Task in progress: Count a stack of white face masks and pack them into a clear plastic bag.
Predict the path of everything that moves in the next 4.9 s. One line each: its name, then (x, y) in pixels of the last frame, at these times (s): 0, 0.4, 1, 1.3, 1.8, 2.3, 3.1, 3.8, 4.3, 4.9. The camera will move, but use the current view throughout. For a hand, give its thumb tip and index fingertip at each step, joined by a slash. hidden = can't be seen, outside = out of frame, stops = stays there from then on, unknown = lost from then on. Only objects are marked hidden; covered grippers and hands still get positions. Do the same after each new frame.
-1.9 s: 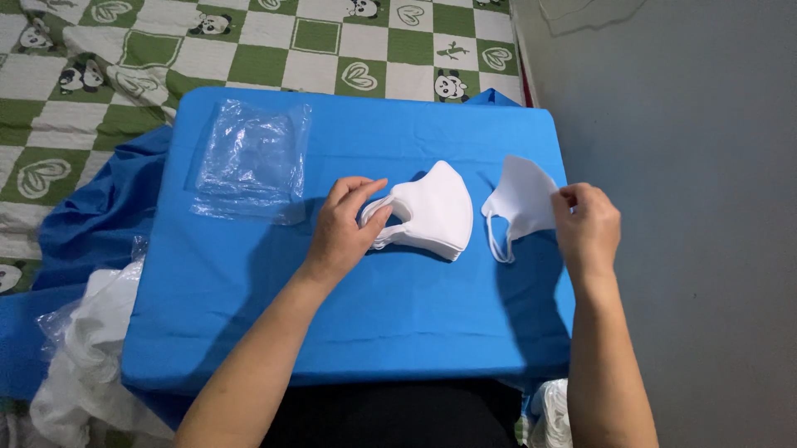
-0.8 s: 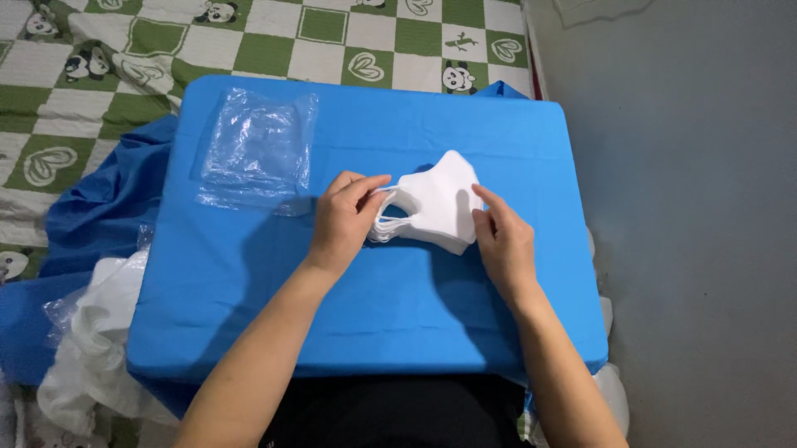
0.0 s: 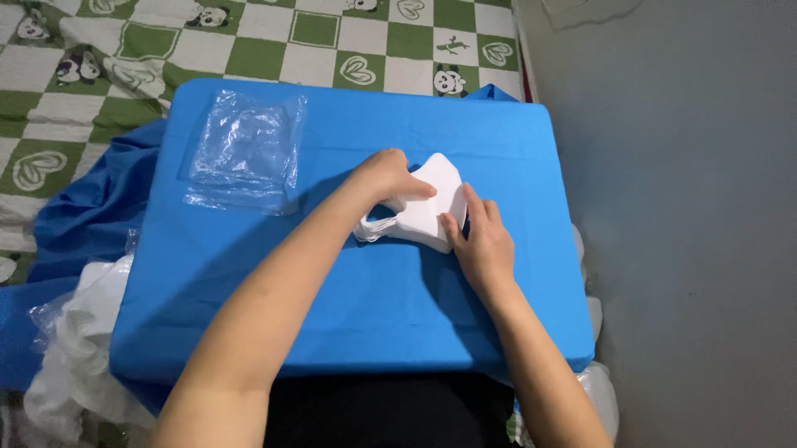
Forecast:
stack of white face masks: (425, 205) (425, 207) (434, 249) (435, 249) (434, 249) (416, 275) (406, 278) (398, 265) (405, 258) (404, 250)
clear plastic bag: (247, 151) (247, 151) (247, 151) (247, 151) (247, 151) (247, 151) (332, 156) (410, 181) (411, 182) (408, 173)
left hand: (436, 194)/(404, 166) (432, 209)/(412, 186) (435, 273)/(428, 222) (433, 273)/(430, 227) (424, 271)/(426, 227) (360, 299)/(370, 257) (300, 181)/(309, 170) (402, 201)/(402, 190) (398, 227)/(369, 186) (406, 228)/(386, 199)
right hand: (443, 215)/(468, 188) (447, 221)/(475, 187) (451, 282)/(478, 222) (448, 281)/(478, 221) (456, 274)/(479, 217) (452, 276)/(467, 230) (444, 275)/(458, 230) (423, 259)/(411, 235) (436, 249)/(430, 229) (421, 269)/(433, 220)

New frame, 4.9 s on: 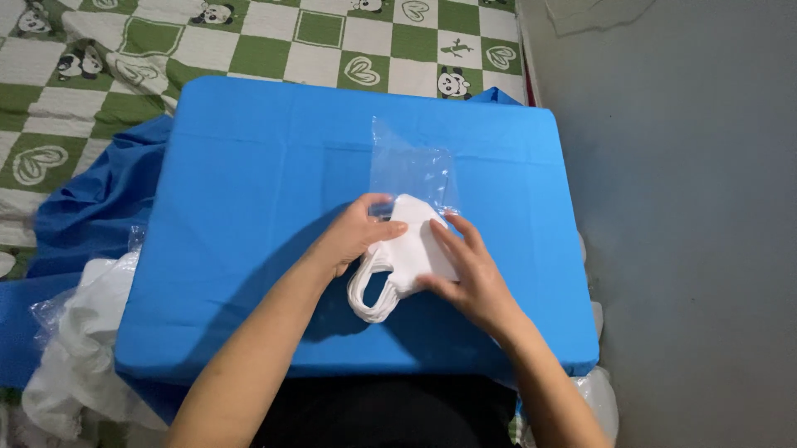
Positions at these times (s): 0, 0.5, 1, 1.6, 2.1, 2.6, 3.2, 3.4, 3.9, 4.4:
stack of white face masks: (408, 250) (401, 239) (416, 217) (405, 184) (386, 168) (406, 169) (390, 160) (388, 171) (397, 176) (398, 176)
clear plastic bag: (415, 174) (412, 172) (417, 166) (391, 168) (377, 162) (399, 161) (389, 167) (386, 177) (391, 184) (393, 185)
left hand: (411, 229)/(390, 199) (402, 211)/(391, 198) (388, 217)/(391, 192) (396, 253)/(408, 209) (402, 256)/(419, 235) (387, 219)/(392, 207) (400, 248)/(412, 239) (390, 251)/(392, 258) (378, 222)/(381, 184) (371, 213)/(375, 173)
right hand: (425, 270)/(438, 222) (440, 253)/(419, 213) (453, 221)/(415, 192) (421, 193)/(381, 170) (401, 186)/(360, 162) (422, 188)/(389, 151) (398, 185)/(372, 143) (402, 197)/(376, 158) (425, 217)/(414, 189) (422, 241)/(408, 209)

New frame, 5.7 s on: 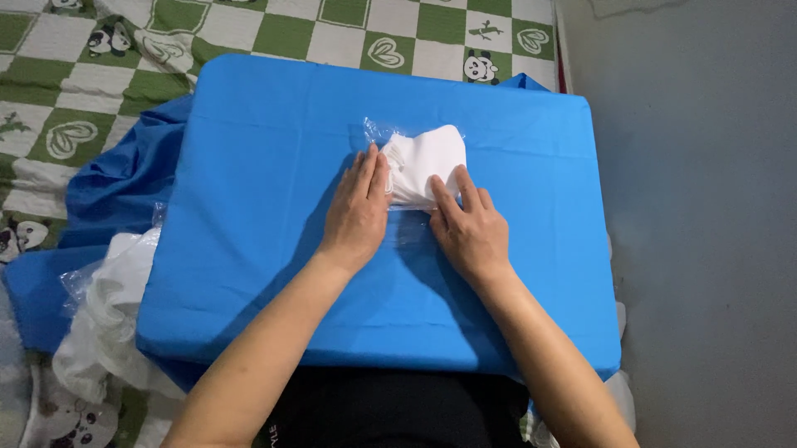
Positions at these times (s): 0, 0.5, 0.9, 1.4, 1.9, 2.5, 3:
left hand: (389, 194)/(384, 155) (398, 199)/(394, 154) (411, 217)/(412, 206) (410, 221)/(392, 177) (406, 240)/(386, 197) (396, 194)/(406, 157) (395, 217)/(409, 178)
right hand: (437, 205)/(435, 178) (435, 204)/(434, 176) (433, 202)/(434, 174) (438, 204)/(436, 174) (443, 210)/(440, 178) (396, 274)/(409, 235) (444, 269)/(437, 232)

